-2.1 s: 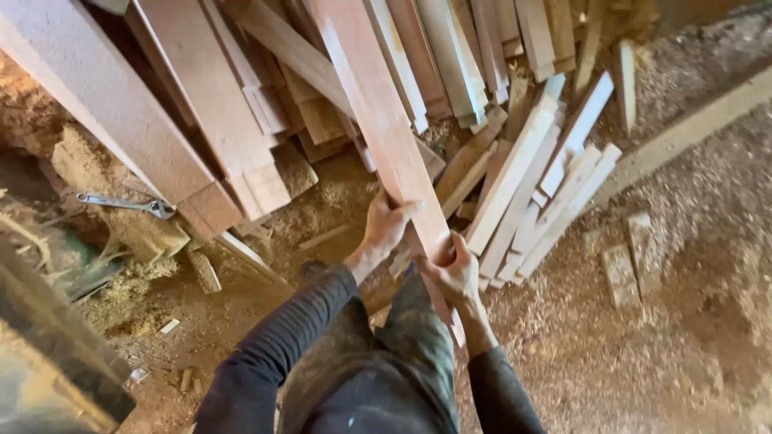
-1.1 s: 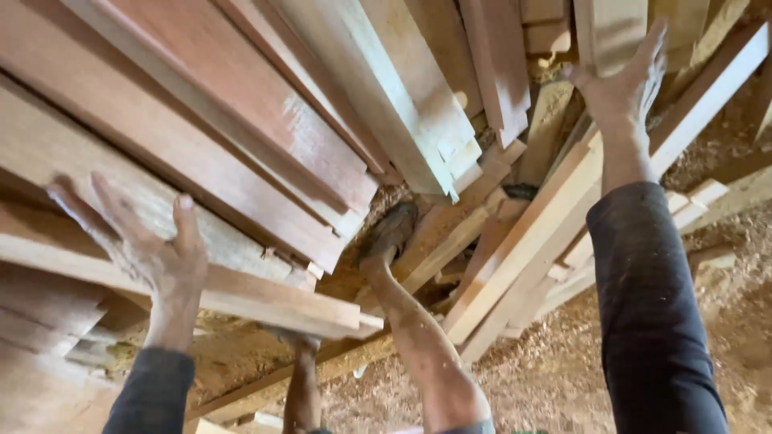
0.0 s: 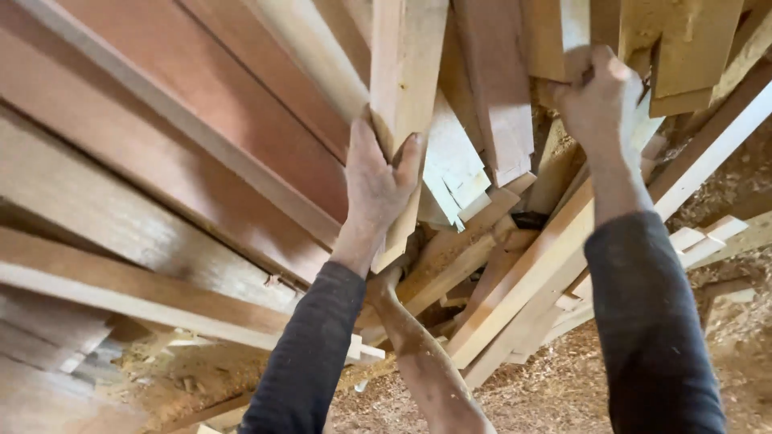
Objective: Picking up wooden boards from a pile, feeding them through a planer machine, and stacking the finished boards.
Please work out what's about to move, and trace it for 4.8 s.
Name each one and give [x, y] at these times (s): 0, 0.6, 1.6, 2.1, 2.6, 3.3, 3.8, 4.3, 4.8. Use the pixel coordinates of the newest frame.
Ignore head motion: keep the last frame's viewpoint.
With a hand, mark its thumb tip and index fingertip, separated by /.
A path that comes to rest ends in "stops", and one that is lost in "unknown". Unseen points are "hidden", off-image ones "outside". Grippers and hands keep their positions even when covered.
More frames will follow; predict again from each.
orange-tan board with tenon ends: [404, 78] [293, 246] outside outside outside outside stops
light brown board with tenon ends: [557, 30] [573, 251] outside outside outside outside outside outside outside
left hand: [417, 140]/[381, 116] [300, 363]/[277, 337] outside outside outside outside outside outside outside
right hand: [546, 89]/[574, 62] outside unknown

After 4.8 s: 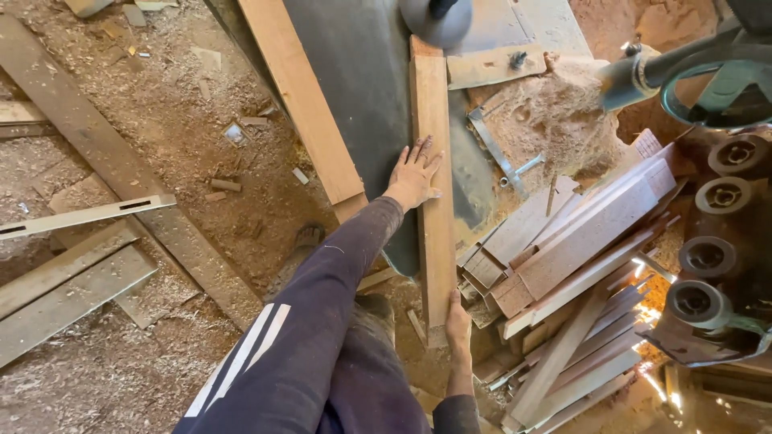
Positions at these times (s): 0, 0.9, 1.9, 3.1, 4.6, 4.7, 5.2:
light brown board with tenon ends: [434, 193] [414, 207] [428, 189] [508, 344] [419, 191] [409, 189] [418, 240]
left hand: [441, 194]/[440, 155] [388, 250]/[426, 230] [433, 208]/[435, 153] [524, 364]/[549, 345] [421, 196]/[414, 145] [413, 192]/[409, 140] [407, 283]/[424, 223]
right hand: [453, 289]/[447, 307] [424, 320]/[405, 335] [445, 305]/[437, 318] outside/[530, 430] [416, 275]/[407, 294] [405, 274]/[393, 293] [430, 333]/[423, 339]

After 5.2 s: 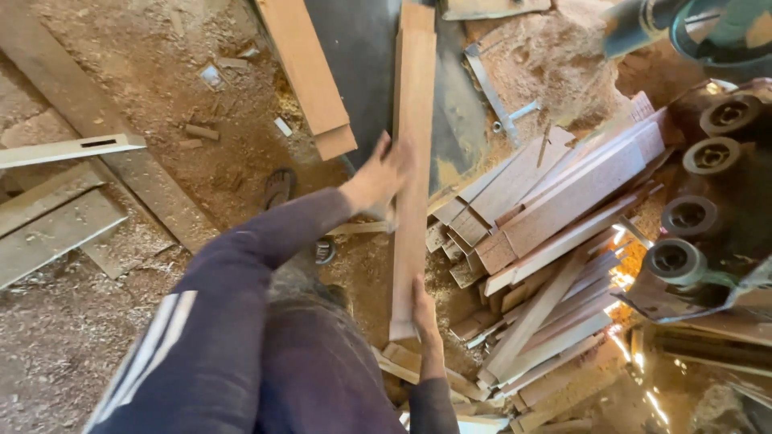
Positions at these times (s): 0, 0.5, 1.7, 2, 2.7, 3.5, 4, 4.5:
orange-tan board with tenon ends: [304, 60] [304, 60] [304, 60] [304, 60] [304, 60] outside [343, 121] [406, 147]
light brown board with tenon ends: [411, 169] [419, 209] [404, 154] [408, 226] [563, 353] [515, 281] stops
left hand: [397, 226]/[417, 163] [452, 215]/[429, 167] [410, 176]/[415, 115] [413, 267]/[381, 248] [488, 417]/[484, 396] [264, 184]/[260, 185] [365, 146]/[359, 138] [411, 192]/[412, 143]
right hand: [418, 277]/[411, 287] [432, 322]/[423, 331] [399, 276]/[391, 280] [394, 357]/[385, 375] [490, 401]/[473, 403] [321, 125]/[342, 101] [374, 287]/[368, 259] [392, 288]/[426, 262]

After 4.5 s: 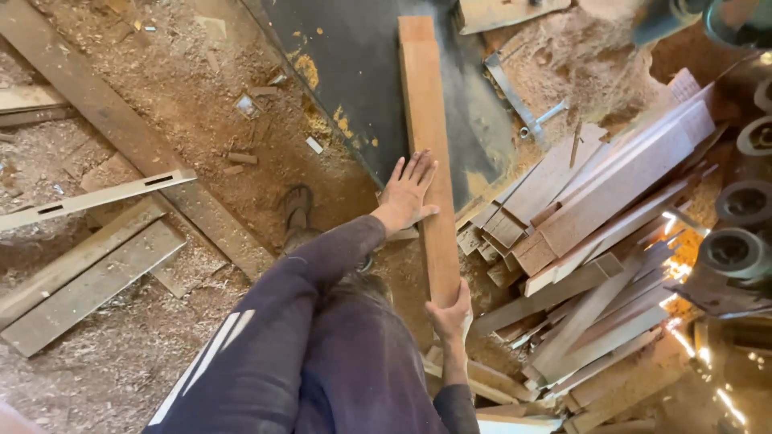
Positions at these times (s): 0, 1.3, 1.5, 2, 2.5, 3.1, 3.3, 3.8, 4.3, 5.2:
orange-tan board with tenon ends: [431, 169] [420, 159] [418, 187] [435, 159] [422, 134] [440, 208] [493, 242] [500, 201] [438, 160] [419, 153]
left hand: [439, 209]/[436, 162] [396, 221]/[430, 198] [427, 239]/[438, 226] [439, 179]/[439, 120] [428, 150]/[435, 87] [407, 249]/[459, 237] [483, 276]/[516, 271] [508, 213]/[490, 196] [445, 163]/[438, 113] [420, 165]/[427, 108]
right hand: [427, 302]/[459, 274] [382, 303]/[421, 275] [407, 320]/[403, 318] [440, 276]/[435, 301] [424, 249]/[411, 266] [467, 334]/[449, 332] [554, 393]/[519, 364] [482, 332]/[473, 336] [456, 268]/[455, 274] [419, 274]/[417, 277]

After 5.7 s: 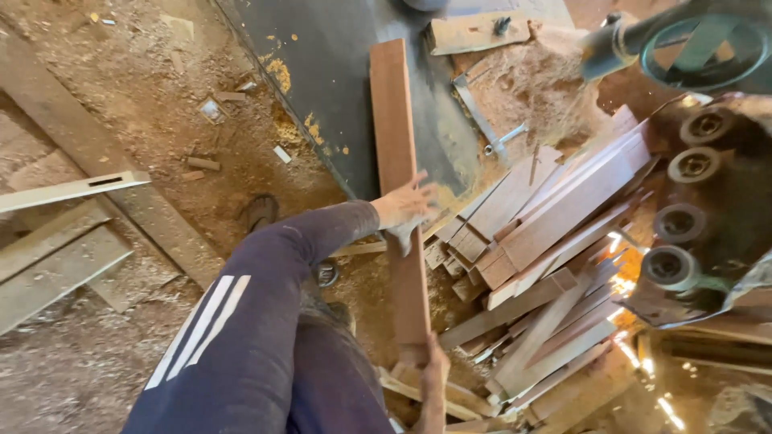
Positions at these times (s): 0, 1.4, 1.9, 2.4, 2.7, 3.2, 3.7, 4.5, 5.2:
orange-tan board with tenon ends: [401, 203] [375, 175] [377, 272] [469, 356] [508, 395] outside outside hidden hidden
light brown board with tenon ends: [513, 308] [513, 308] [513, 308] [513, 308] [513, 308] [513, 308] [513, 308] [513, 308] [566, 338]
left hand: [403, 254]/[428, 210] [372, 200]/[387, 139] [385, 327]/[374, 308] [481, 393]/[473, 374] [513, 387]/[499, 373] [572, 415]/[556, 417] outside [523, 336]/[500, 310] [559, 353]/[564, 337]
right hand: [427, 335]/[414, 343] [364, 308]/[351, 318] outside outside outside outside outside outside outside

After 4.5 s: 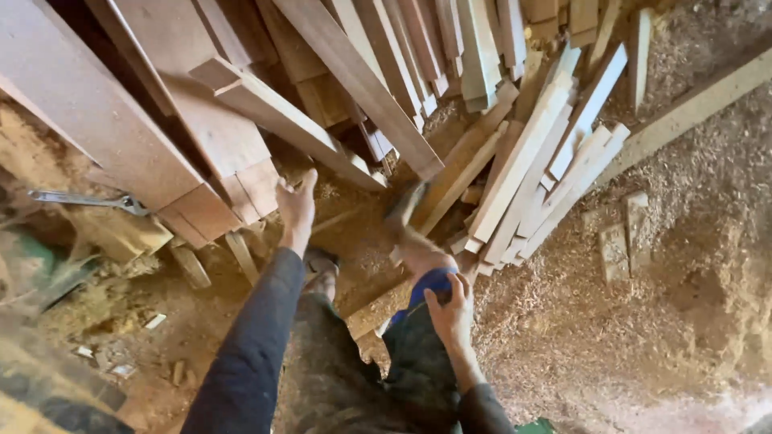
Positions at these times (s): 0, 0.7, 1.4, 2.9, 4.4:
light brown board with tenon ends: [289, 123] [320, 94] outside hidden hidden
pale pink board with tenon ends: [510, 30] [510, 30] [510, 30] [213, 392] outside
left hand: [315, 168]/[283, 177] [356, 99]/[326, 84] outside outside/[201, 411] outside
right hand: [427, 286]/[447, 271] [491, 205]/[500, 192] [519, 67]/[525, 63] unknown

